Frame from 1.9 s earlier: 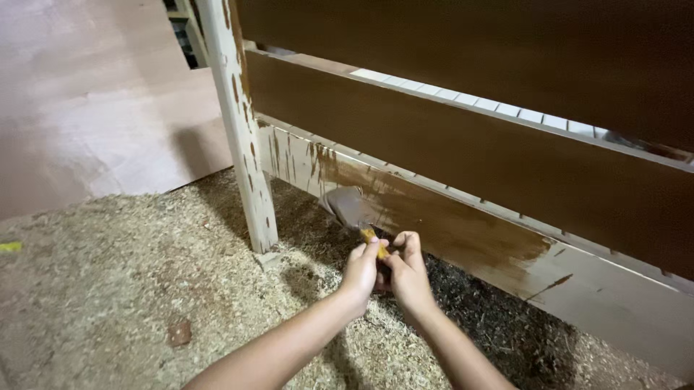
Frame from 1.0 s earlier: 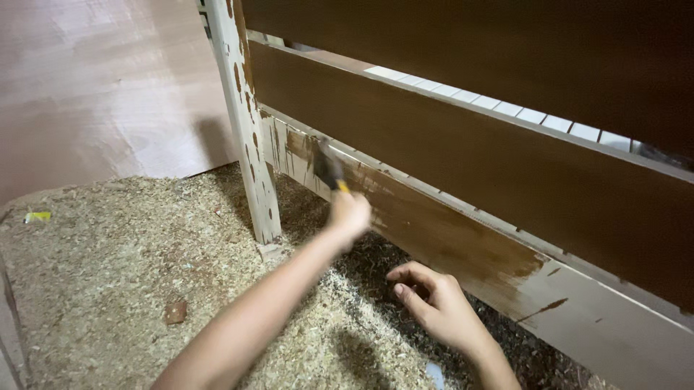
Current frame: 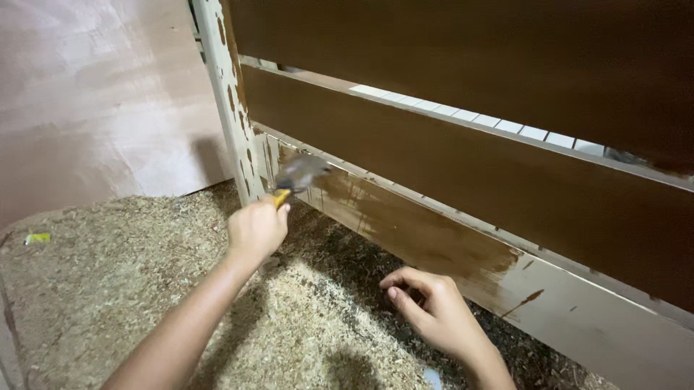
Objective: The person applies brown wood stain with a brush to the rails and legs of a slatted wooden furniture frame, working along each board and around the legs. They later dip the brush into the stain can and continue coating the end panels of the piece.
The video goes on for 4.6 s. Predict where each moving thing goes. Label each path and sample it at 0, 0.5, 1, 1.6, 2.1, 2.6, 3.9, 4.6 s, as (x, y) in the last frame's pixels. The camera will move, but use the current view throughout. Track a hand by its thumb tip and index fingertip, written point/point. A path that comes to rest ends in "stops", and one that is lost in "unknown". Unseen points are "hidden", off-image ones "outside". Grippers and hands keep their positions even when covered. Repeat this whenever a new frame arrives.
yellow-handled brush with cloth-wrapped head: (292, 182) (312, 186) (349, 212) (347, 209) (304, 206) (314, 206) (392, 230) (383, 240)
left hand: (286, 204)/(270, 213) (291, 199)/(283, 196) (318, 217)/(318, 208) (318, 212)/(317, 204) (279, 208)/(283, 212) (289, 210)/(289, 209) (273, 226)/(257, 227) (249, 189)/(243, 169)
right hand: (389, 289)/(381, 283) (377, 285)/(370, 280) (380, 289)/(372, 278) (380, 294)/(373, 285) (374, 299)/(366, 294) (370, 298)/(365, 296) (433, 263)/(411, 236) (417, 266)/(390, 250)

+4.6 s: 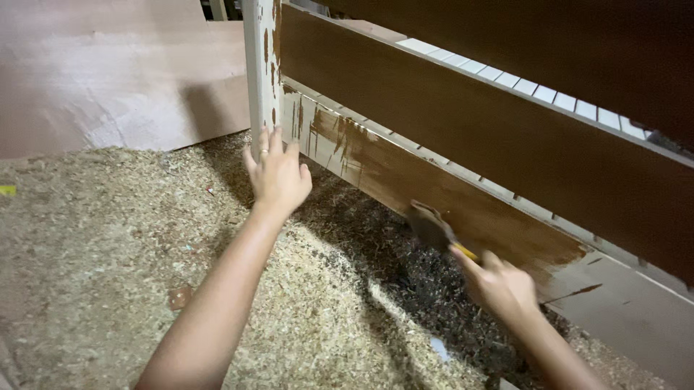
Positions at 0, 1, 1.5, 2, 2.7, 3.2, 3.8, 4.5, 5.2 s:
yellow-handled brush with cloth-wrapped head: (442, 236) (338, 179) (439, 238) (431, 198) (424, 173) (370, 145) (308, 110) (301, 109) (294, 106)
left hand: (301, 168)/(293, 143) (310, 173)/(303, 143) (307, 180)/(302, 154) (312, 168)/(306, 146) (290, 167)/(289, 142) (304, 170)/(298, 146) (285, 157)/(278, 134) (269, 158)/(247, 124) (267, 156)/(247, 124)
right hand: (482, 268)/(451, 247) (342, 193)/(351, 184) (466, 269)/(451, 252) (467, 237)/(442, 214) (446, 206)/(440, 186) (371, 178)/(380, 147) (310, 114)/(329, 124) (307, 131)/(308, 126) (312, 137)/(303, 117)

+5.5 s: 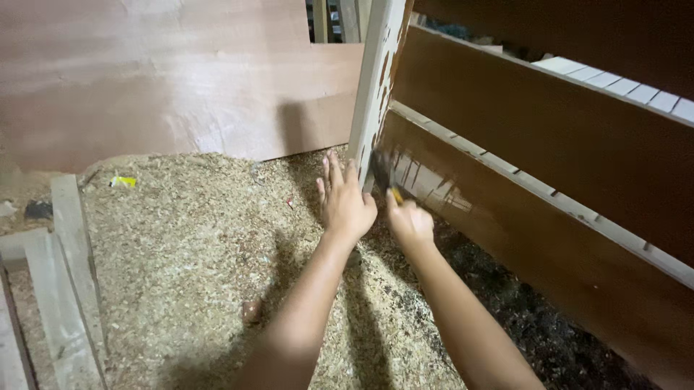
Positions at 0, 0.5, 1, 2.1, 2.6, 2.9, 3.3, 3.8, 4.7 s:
yellow-handled brush with cloth-wrapped head: (387, 181) (420, 156) (394, 157) (407, 164) (400, 129) (446, 209) (398, 157) (458, 205) (413, 162)
left hand: (363, 196)/(347, 157) (362, 193)/(340, 160) (369, 201)/(354, 166) (366, 196)/(350, 162) (376, 197)/(366, 160) (366, 196)/(359, 161) (379, 205)/(378, 166) (380, 210)/(378, 173) (361, 198)/(349, 168)
right hand: (401, 209)/(390, 185) (444, 182)/(427, 164) (411, 189)/(399, 168) (417, 193)/(412, 173) (403, 151)/(413, 150) (481, 243)/(458, 224) (402, 180)/(404, 174) (468, 250)/(456, 216) (420, 205)/(426, 200)

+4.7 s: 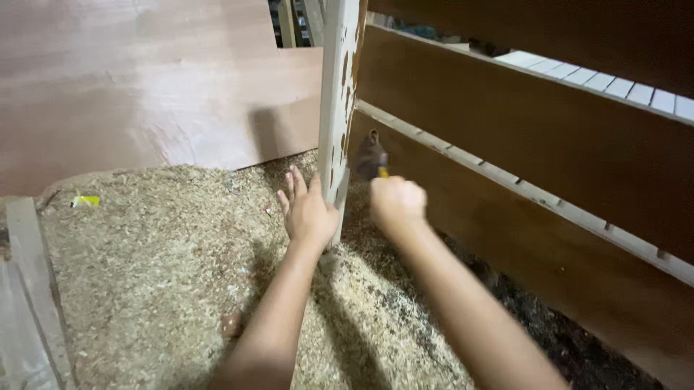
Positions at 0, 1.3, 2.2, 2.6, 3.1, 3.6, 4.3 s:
yellow-handled brush with cloth-wrapped head: (376, 163) (364, 182) (492, 239) (475, 207) (369, 139) (533, 241) (370, 170)
left hand: (327, 203)/(313, 172) (322, 209)/(315, 178) (331, 211)/(325, 177) (329, 209)/(323, 178) (339, 210)/(328, 176) (326, 204)/(313, 172) (337, 208)/(326, 174)
right hand: (386, 205)/(392, 200) (374, 220)/(377, 220) (541, 293)/(536, 268) (510, 251)/(481, 223) (390, 170)/(376, 145) (580, 300)/(546, 261) (386, 204)/(370, 174)

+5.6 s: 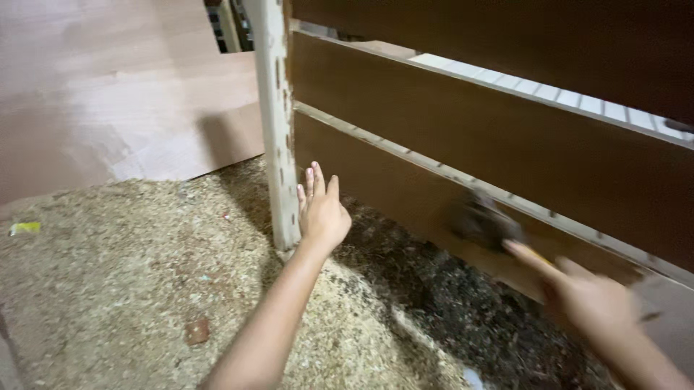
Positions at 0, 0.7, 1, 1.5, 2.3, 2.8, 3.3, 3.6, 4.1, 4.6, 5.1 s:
yellow-handled brush with cloth-wrapped head: (498, 231) (392, 186) (304, 148) (441, 210) outside outside outside outside outside outside outside
left hand: (335, 206)/(331, 176) (321, 208)/(309, 168) (301, 199)/(280, 162) (340, 208)/(318, 166) outside outside outside outside outside outside outside
right hand: (556, 288)/(522, 255) (423, 230)/(396, 198) (310, 174)/(304, 152) (487, 255)/(452, 222) outside outside outside outside outside outside outside

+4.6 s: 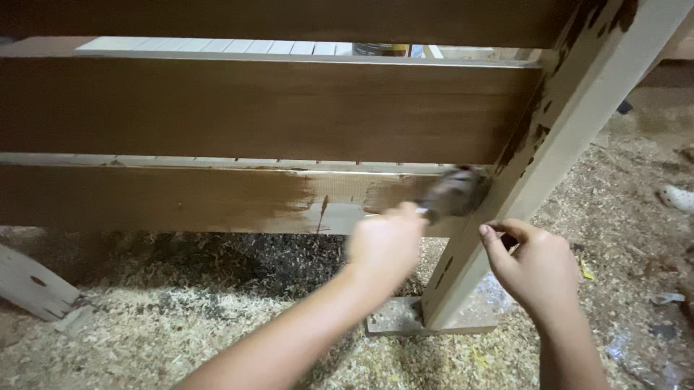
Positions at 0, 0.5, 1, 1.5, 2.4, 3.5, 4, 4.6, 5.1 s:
yellow-handled brush with cloth-wrapped head: (440, 199) (413, 226) (412, 240) (399, 243) (296, 213) (393, 189) (372, 187) (268, 227) (271, 229)
left hand: (406, 224)/(396, 226) (391, 247)/(377, 249) (390, 263)/(375, 269) (385, 260)/(369, 267) (262, 235)/(256, 240) (360, 197)/(346, 202) (340, 205)/(330, 209) (232, 241)/(231, 246) (242, 237)/(236, 242)
right hand: (484, 232)/(491, 230) (495, 235)/(503, 233) (485, 240)/(494, 235) (489, 241)/(497, 238) (471, 239)/(477, 236) (439, 232)/(448, 230) (435, 239)/(442, 236) (434, 242)/(443, 240) (446, 248)/(451, 247)

